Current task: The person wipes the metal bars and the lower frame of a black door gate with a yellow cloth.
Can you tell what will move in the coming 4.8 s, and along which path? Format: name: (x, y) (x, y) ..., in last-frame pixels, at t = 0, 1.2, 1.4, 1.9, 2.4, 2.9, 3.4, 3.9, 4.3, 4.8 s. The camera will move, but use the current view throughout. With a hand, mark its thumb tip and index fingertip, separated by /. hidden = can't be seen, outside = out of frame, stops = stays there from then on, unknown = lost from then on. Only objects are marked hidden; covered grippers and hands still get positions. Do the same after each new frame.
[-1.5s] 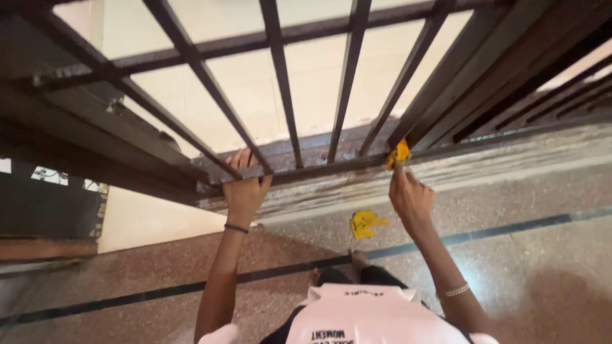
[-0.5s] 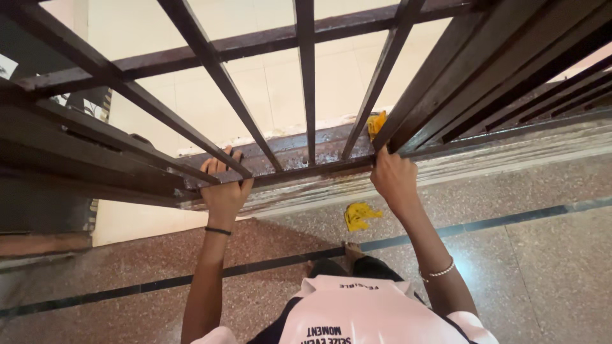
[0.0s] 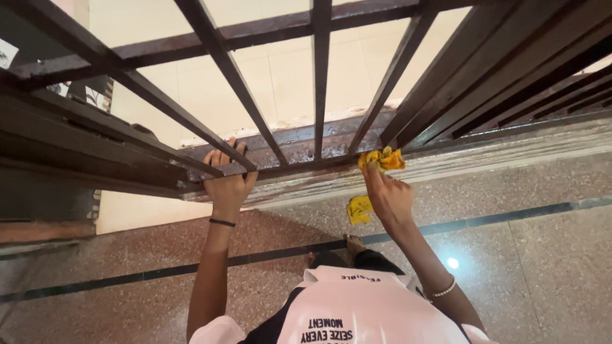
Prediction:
yellow cloth: (382, 160) (339, 167) (305, 179) (277, 201) (280, 215) (303, 206) (218, 209) (288, 174) (279, 166) (262, 171)
left hand: (253, 162)/(242, 145) (267, 206)/(258, 188) (306, 213)/(292, 192) (244, 215)/(245, 205) (250, 228)/(255, 221) (292, 224)/(293, 213) (222, 212)/(223, 202) (319, 175)/(300, 173) (303, 174)/(292, 177) (315, 175)/(298, 180)
right hand: (370, 169)/(372, 163) (344, 180)/(351, 155) (312, 190)/(314, 179) (309, 197)/(318, 189) (306, 202)/(301, 198) (328, 192)/(324, 186) (295, 216)/(291, 191) (378, 155)/(435, 131) (396, 128)/(438, 129) (394, 129)/(432, 137)

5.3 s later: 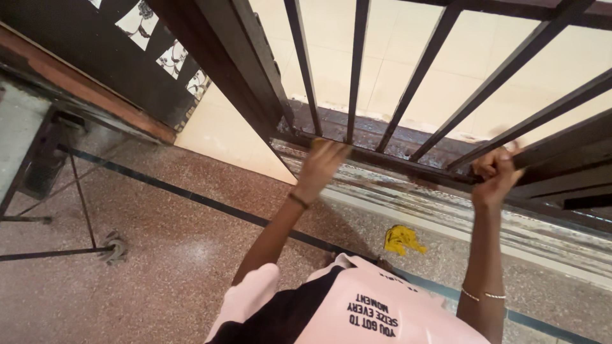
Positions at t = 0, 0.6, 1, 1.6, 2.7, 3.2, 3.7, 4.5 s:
yellow cloth: (320, 143) (310, 148) (350, 130) (373, 140) (346, 141) (401, 164) (342, 161) (397, 161)
left hand: (345, 158)/(355, 147) (311, 151)/(312, 138) (345, 136)/(347, 123) (375, 151)/(383, 137) (346, 148)/(342, 139) (389, 169)/(401, 164) (336, 172)/(347, 162) (401, 182)/(393, 159)
right hand: (504, 148)/(526, 154) (502, 152)/(500, 162) (499, 137)/(494, 155) (492, 139)/(487, 153) (472, 140)/(467, 151) (493, 144)/(486, 164) (491, 147)/(488, 157) (500, 146)/(489, 160)

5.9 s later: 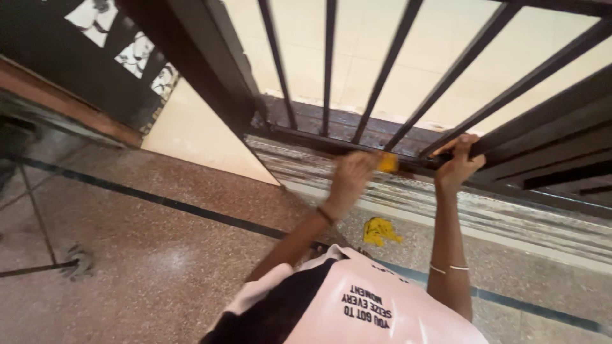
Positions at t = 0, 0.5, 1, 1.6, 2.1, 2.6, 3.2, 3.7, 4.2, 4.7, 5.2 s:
yellow cloth: (385, 163) (293, 63) (290, 101) (290, 99) (292, 79) (294, 88) (329, 133) (344, 95) (346, 50) (337, 81) (333, 116)
left hand: (368, 168)/(374, 155) (284, 74)/(273, 46) (296, 99)/(291, 88) (301, 94)/(299, 91) (304, 71)/(304, 68) (302, 105)/(293, 86) (333, 131)/(333, 122) (358, 79)/(360, 85) (370, 47)/(357, 65) (370, 86)/(346, 95) (356, 111)/(334, 126)
right hand: (468, 136)/(461, 144) (470, 144)/(463, 158) (469, 143)/(461, 154) (468, 142)/(463, 149) (469, 145)/(461, 157) (470, 141)/(459, 155) (467, 148)/(457, 160) (421, 161)/(471, 167) (453, 77)/(448, 97) (456, 57)/(469, 93) (451, 54)/(460, 93)

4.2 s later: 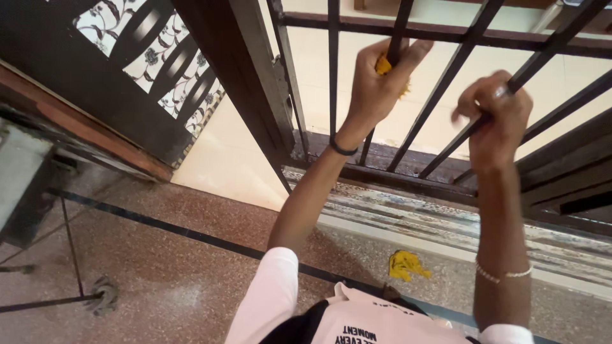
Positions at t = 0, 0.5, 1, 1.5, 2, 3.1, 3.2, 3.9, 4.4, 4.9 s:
yellow cloth: (388, 71) (376, 99) (368, 131) (377, 108) (386, 84) (379, 106) (373, 128) (369, 132) (389, 88) (322, 120)
left hand: (413, 67)/(398, 84) (408, 102)/(384, 111) (391, 126)/(370, 141) (403, 99)/(385, 120) (415, 74)/(395, 92) (404, 98)/(386, 118) (399, 118)/(384, 135) (394, 126)/(380, 144) (411, 79)/(416, 84) (334, 118)/(327, 102)
right hand: (493, 89)/(488, 107) (494, 72)/(507, 104) (490, 70)/(499, 103) (491, 74)/(499, 103) (499, 75)/(504, 107) (505, 68)/(512, 104) (503, 68)/(512, 103) (501, 73)/(508, 110) (500, 72)/(509, 105) (503, 78)/(513, 110)

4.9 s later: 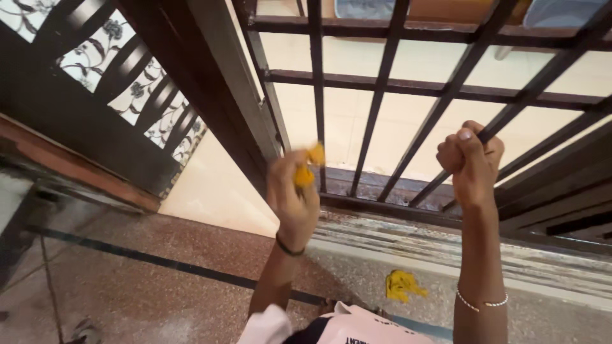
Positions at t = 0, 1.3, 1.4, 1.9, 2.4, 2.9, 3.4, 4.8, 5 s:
yellow cloth: (308, 167) (329, 191) (358, 179) (355, 180) (431, 146) (386, 216) (289, 207) (312, 199) (339, 199)
left hand: (319, 164)/(312, 151) (338, 184)/(332, 168) (360, 170)/(348, 148) (366, 170)/(355, 155) (432, 131)/(411, 109) (384, 216)/(381, 211) (292, 213)/(287, 198) (318, 202)/(310, 189) (356, 211)/(355, 202)
right hand: (464, 127)/(477, 153) (468, 120)/(478, 146) (465, 117)/(476, 144) (453, 118)/(466, 142) (457, 125)/(469, 147) (458, 126)/(477, 148) (468, 132)/(479, 159) (462, 135)/(475, 158) (463, 133)/(479, 161)

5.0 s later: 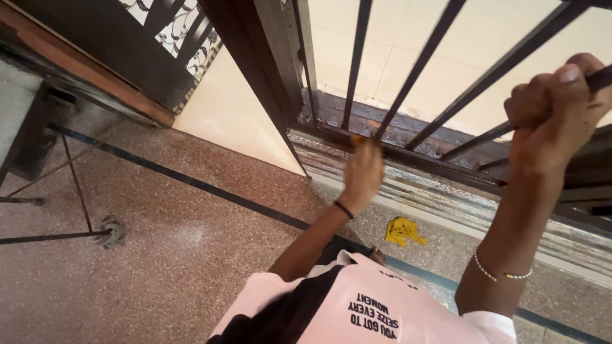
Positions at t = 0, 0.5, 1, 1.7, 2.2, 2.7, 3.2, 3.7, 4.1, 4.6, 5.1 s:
yellow cloth: (360, 141) (330, 128) (437, 166) (427, 163) (451, 168) (345, 131) (378, 151) (395, 122) (394, 125) (390, 132) (457, 144)
left hand: (376, 157)/(377, 147) (337, 148)/(341, 131) (427, 166)/(436, 159) (402, 168)/(416, 154) (438, 178)/(452, 164) (347, 142)/(349, 128) (372, 150)/(373, 145) (358, 110)/(347, 82) (385, 85)/(392, 77) (382, 79)/(388, 95) (380, 76)/(386, 93)
right hand: (563, 65)/(568, 107) (543, 59)/(552, 101) (559, 62)/(556, 99) (570, 68)/(562, 99) (539, 56)/(547, 95) (541, 60)/(542, 72) (368, 162)/(377, 144) (381, 135)/(392, 115) (383, 129)/(399, 101) (386, 135)/(399, 115) (417, 137)/(431, 126)

